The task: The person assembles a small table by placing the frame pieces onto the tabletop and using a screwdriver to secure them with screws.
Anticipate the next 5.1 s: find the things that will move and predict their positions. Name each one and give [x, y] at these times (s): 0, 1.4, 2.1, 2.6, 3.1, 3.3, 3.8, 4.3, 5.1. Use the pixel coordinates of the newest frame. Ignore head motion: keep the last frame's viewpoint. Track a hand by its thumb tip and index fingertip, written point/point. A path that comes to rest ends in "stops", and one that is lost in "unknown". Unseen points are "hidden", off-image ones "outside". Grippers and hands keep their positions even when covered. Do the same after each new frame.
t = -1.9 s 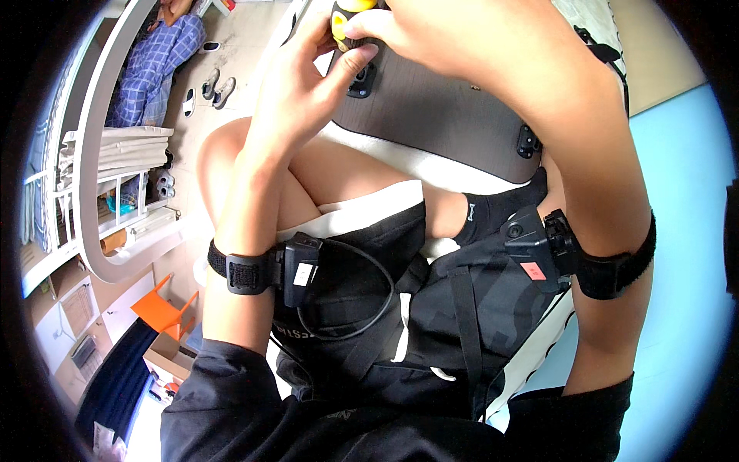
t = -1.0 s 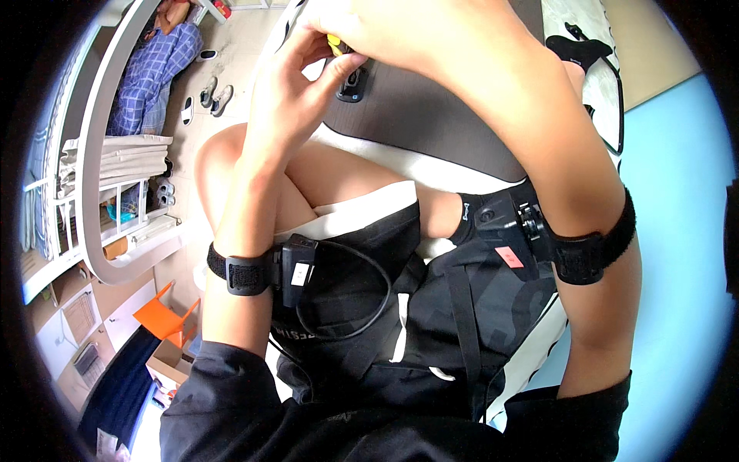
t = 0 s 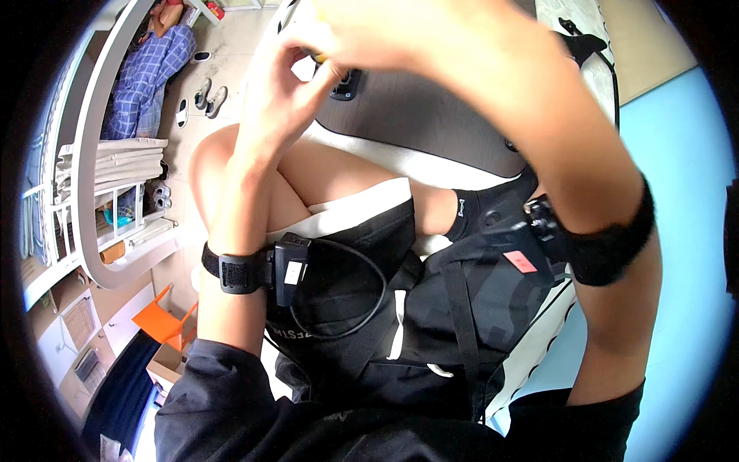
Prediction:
yellow and black screwdriver: [320, 58] [313, 36] [383, 36] [443, 45] [559, 270] [563, 270] [573, 267] [576, 267] outside
small metal screw: hidden hidden hidden hidden hidden hidden [564, 219] [535, 224] [345, 48]
left hand: [354, 59]/[337, 33] [342, 61]/[330, 42] [339, 61]/[326, 46] [427, 85]/[425, 42] [487, 87]/[490, 77] [487, 84]/[488, 78] [560, 211]/[562, 201] [528, 222]/[527, 211] [330, 54]/[342, 47]
right hand: [347, 26]/[354, 29] [354, 24]/[339, 16] [323, 24]/[330, 24] [432, 56]/[483, 44] [596, 284]/[582, 282] [597, 290]/[582, 282] [620, 297]/[601, 273] [630, 304]/[610, 273] outside

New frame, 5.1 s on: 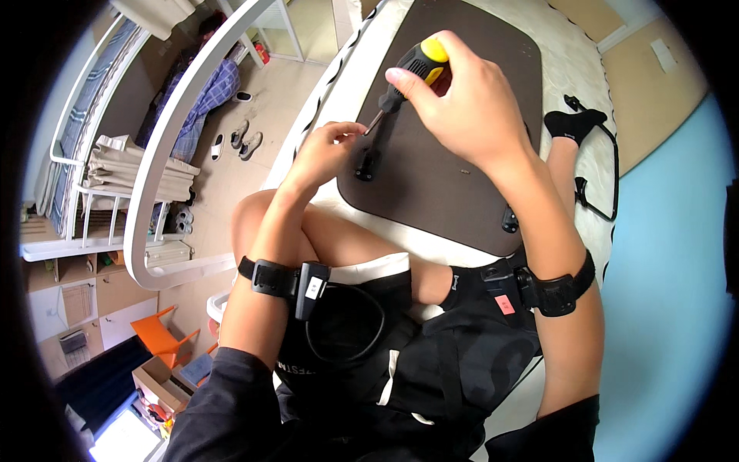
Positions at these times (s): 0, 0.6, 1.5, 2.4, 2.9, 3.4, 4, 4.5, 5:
yellow and black screwdriver: [404, 83] [374, 98] [371, 102] [373, 101] [377, 96] [381, 102] [376, 105] [369, 104] [370, 104]
left hand: [353, 137]/[363, 131] [354, 160]/[372, 150] [352, 159]/[371, 148] [388, 131]/[388, 121] [394, 125]/[387, 104] [395, 125]/[386, 96] [397, 127]/[386, 94] [392, 126]/[384, 99] [390, 123]/[382, 99]
right hand: [397, 74]/[427, 64] [364, 98]/[389, 80] [369, 101]/[368, 78] [353, 91]/[382, 75] [369, 89]/[389, 80] [384, 95]/[411, 73] [367, 96]/[407, 82] [366, 98]/[390, 86] [360, 92]/[390, 79]

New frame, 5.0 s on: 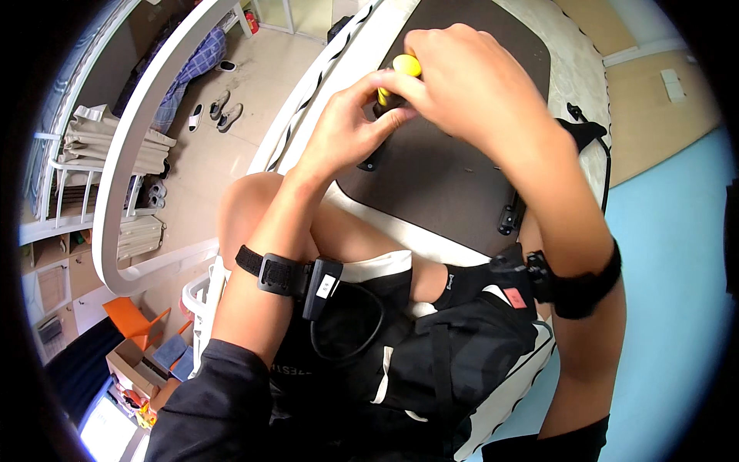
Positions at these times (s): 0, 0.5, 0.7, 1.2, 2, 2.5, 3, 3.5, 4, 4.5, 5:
yellow and black screwdriver: [390, 90] [385, 91] [393, 89] [398, 95] [405, 98] [394, 84] [398, 85] [393, 90] [402, 93] [395, 88] [395, 83]
left hand: [407, 113]/[399, 86] [405, 113]/[396, 86] [414, 117]/[406, 85] [414, 112]/[402, 74] [415, 115]/[405, 78] [408, 115]/[400, 83] [406, 111]/[395, 73] [406, 113]/[395, 78] [416, 113]/[403, 81] [406, 113]/[395, 86] [388, 113]/[388, 96]
right hand: [389, 77]/[422, 67] [386, 76]/[426, 75] [384, 77]/[414, 65] [399, 68]/[427, 71] [409, 80]/[438, 67] [384, 84]/[425, 73] [413, 67]/[427, 72] [390, 69]/[422, 70] [394, 71]/[435, 78] [388, 76]/[430, 77] [378, 87]/[415, 81]

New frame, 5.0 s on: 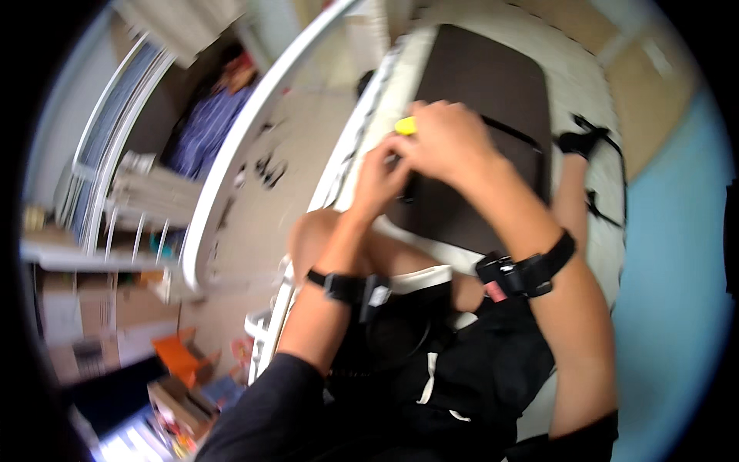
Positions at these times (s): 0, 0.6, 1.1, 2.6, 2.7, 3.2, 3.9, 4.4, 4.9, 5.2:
yellow and black screwdriver: [403, 132] [444, 157] [549, 264] [527, 171] [517, 160] [512, 154] [510, 154] [490, 141] [449, 137] [439, 139]
small metal screw: [505, 184] [505, 184] [505, 184] [435, 154] [436, 147] [429, 143] [433, 150] [428, 151] [410, 168] hidden
left hand: [404, 156]/[401, 143] [456, 174]/[456, 149] [538, 276]/[553, 252] [429, 158]/[431, 158] [431, 154]/[435, 156] [426, 142]/[435, 146] [427, 147]/[437, 152] [425, 155]/[430, 157] [415, 172]/[413, 169] [418, 167]/[405, 168]
right hand: [390, 137]/[416, 127] [565, 429]/[586, 421] [575, 324]/[584, 286] [586, 179]/[571, 181] [578, 165]/[563, 170] [574, 152]/[556, 155] [564, 161]/[562, 147] [521, 139]/[531, 120] [451, 127]/[467, 113] [442, 128]/[457, 122]

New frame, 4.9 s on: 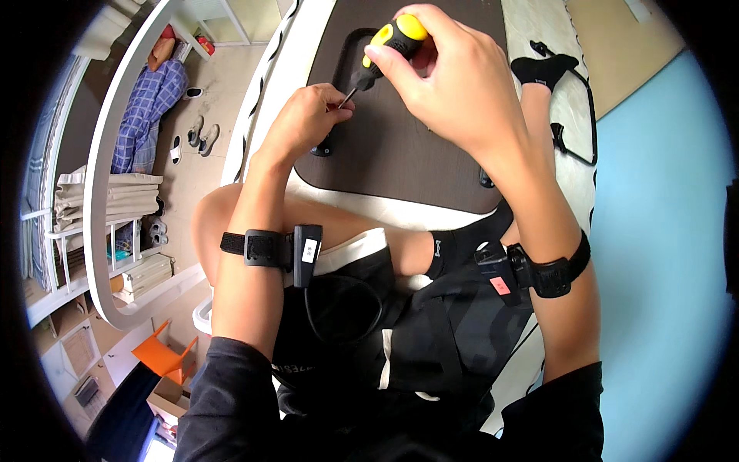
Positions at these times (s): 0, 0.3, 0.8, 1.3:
yellow and black screwdriver: [376, 62] [362, 67] [361, 62] [340, 76]
left hand: [346, 113]/[344, 109] [349, 107]/[333, 110] [352, 99]/[330, 114] [346, 108]/[324, 124]
right hand: [377, 47]/[404, 27] [365, 51]/[390, 41] [364, 41]/[384, 33] [349, 70]/[351, 54]

